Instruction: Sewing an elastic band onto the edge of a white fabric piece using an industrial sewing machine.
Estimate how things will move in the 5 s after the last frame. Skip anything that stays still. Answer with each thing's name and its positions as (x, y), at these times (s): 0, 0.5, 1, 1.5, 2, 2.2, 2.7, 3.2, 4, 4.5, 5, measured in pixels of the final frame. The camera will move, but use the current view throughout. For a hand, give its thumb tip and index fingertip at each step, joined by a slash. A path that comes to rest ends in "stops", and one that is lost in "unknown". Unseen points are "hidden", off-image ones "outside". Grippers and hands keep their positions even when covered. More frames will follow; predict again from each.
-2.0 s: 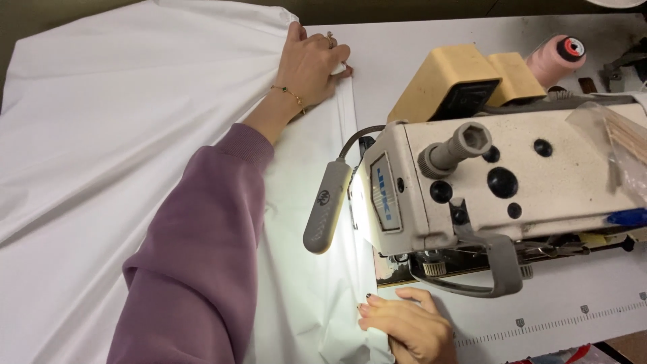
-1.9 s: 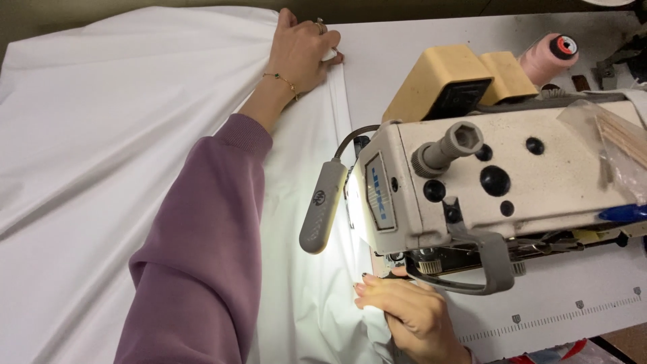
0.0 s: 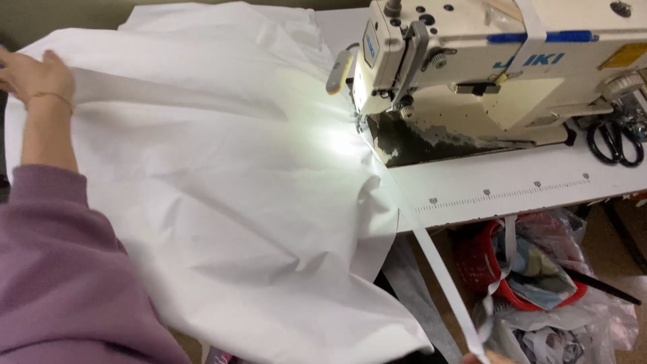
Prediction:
white fabric piece: (222, 172) (244, 194) (261, 203) (288, 211) (277, 226) (278, 225) (281, 208) (273, 203) (274, 202) (234, 141) (232, 82)
white elastic band: hidden (357, 284) (409, 275) (437, 315) (443, 318) (449, 329) (447, 311) (439, 315) (438, 259) (402, 244) (377, 185)
left hand: (50, 55)/(9, 46) (365, 244)/(384, 244) (415, 290)/(419, 292) (446, 360)/outside unknown

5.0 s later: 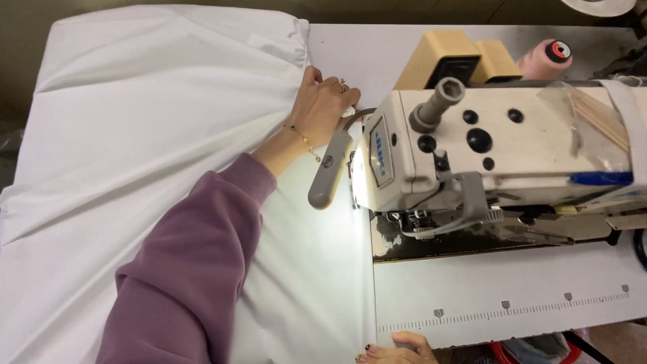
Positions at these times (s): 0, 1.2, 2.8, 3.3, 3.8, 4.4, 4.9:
white fabric piece: (172, 172) (168, 169) outside outside outside outside outside
white elastic band: (368, 324) (363, 288) hidden outside outside outside outside
left hand: (366, 114)/(348, 107) (346, 34)/(334, 23) (195, 356)/(207, 337) outside outside outside outside
right hand: (377, 363)/(360, 358) (375, 256)/(348, 242) unknown

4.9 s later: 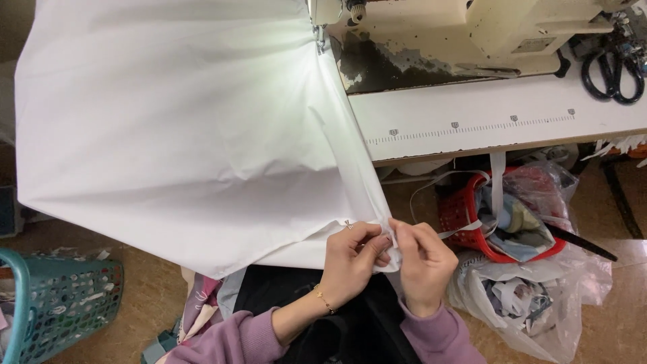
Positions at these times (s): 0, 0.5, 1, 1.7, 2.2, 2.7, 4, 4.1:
white fabric piece: (192, 131) (194, 148) (169, 105) (188, 117) (186, 109) (188, 111) (153, 16) outside
white elastic band: (382, 222) (398, 241) (398, 207) (400, 214) (409, 226) (409, 227) (315, 81) (306, 68)
left hand: (386, 240)/(387, 239) outside (331, 96)/(330, 89) (359, 204)/(377, 203) (388, 220)/(391, 220) (398, 221)/(394, 221) outside outside
right hand: (402, 226)/(394, 221) (386, 221)/(375, 224) (399, 219)/(415, 251) (398, 237)/(392, 223) (397, 235)/(399, 248) (410, 242)/(402, 237) unknown

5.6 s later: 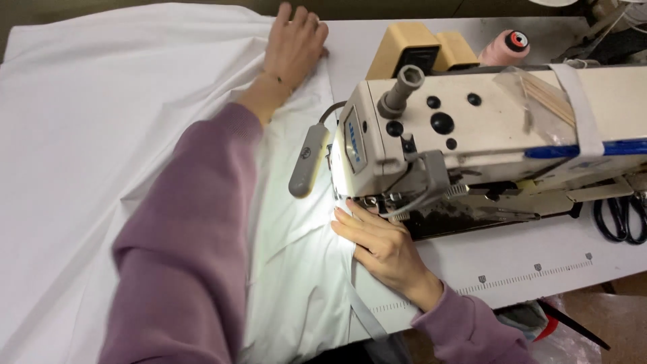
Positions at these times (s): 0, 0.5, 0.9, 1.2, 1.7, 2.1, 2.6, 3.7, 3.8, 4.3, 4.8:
white fabric piece: (152, 172) (130, 307) (181, 363) outside outside outside outside outside outside outside (196, 350)
white elastic band: (357, 288) outside outside outside outside outside outside outside outside outside outside
left hand: (325, 49)/(318, 27) outside/(189, 330) outside/(114, 346) outside/(130, 360) outside outside outside (374, 329)/(383, 308) (383, 349)/(393, 325) outside outside

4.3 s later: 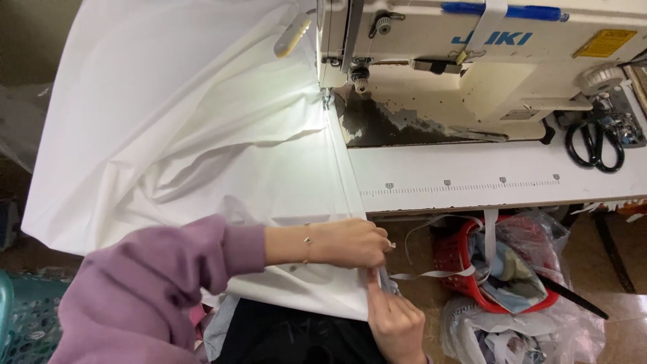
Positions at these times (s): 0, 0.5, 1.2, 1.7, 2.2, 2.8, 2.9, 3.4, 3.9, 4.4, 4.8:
white fabric piece: (192, 162) (193, 157) (188, 142) (178, 93) (186, 65) (192, 65) (192, 69) (190, 95) (208, 168) (194, 160) (186, 134)
white elastic band: (376, 271) (379, 286) (355, 186) (328, 169) (315, 124) (324, 131) (326, 135) (332, 153) (364, 198) (397, 214) (327, 175)
left hand: (375, 275)/(367, 260) (371, 273)/(372, 267) (314, 125)/(318, 92) (313, 59)/(316, 44) (326, 21)/(319, 23) outside outside (301, 24)/outside (224, 156)/(208, 120) (230, 140)/(228, 144) (324, 129)/(318, 121)
right hand: (375, 285)/(371, 271) (372, 299)/(386, 320) (370, 219)/(359, 222) (338, 219)/(327, 217) (328, 148)/(312, 159) (334, 123)/(314, 117) (336, 124)/(314, 116) (329, 132)/(328, 92) (413, 317)/(412, 299) (434, 253)/(414, 261) (394, 208)/(388, 184)

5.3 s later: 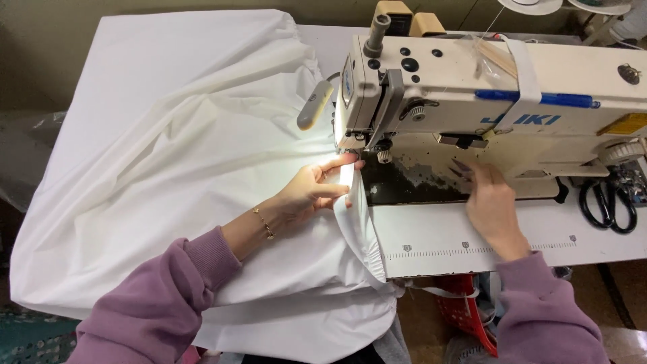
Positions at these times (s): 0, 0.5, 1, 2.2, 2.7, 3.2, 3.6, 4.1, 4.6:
white fabric piece: (197, 187) (197, 187) (197, 187) (174, 197) (178, 199) (179, 190) (179, 192) stops
white elastic band: (347, 182) (346, 176) (346, 181) (335, 246) (332, 249) (315, 242) (315, 236) (323, 229) (328, 220)
metal thread snips: (465, 170) (361, 171) (382, 167) (498, 191) stops
left hand: (349, 191)/(352, 158) (351, 185)/(350, 159) (355, 191)/(348, 162) (293, 233)/(300, 234) (331, 255)/(332, 249) (310, 247)/(310, 242) (301, 233)/(302, 221) (312, 234)/(289, 199) (318, 229)/(292, 182)
right hand: (477, 174)/(467, 162) (358, 169)/(359, 161) (376, 165)/(391, 161) (344, 257)/(349, 258) (337, 245)/(346, 236) (343, 240)/(333, 226) (317, 251)/(317, 251) (322, 232)/(323, 234) (329, 227)/(328, 228)

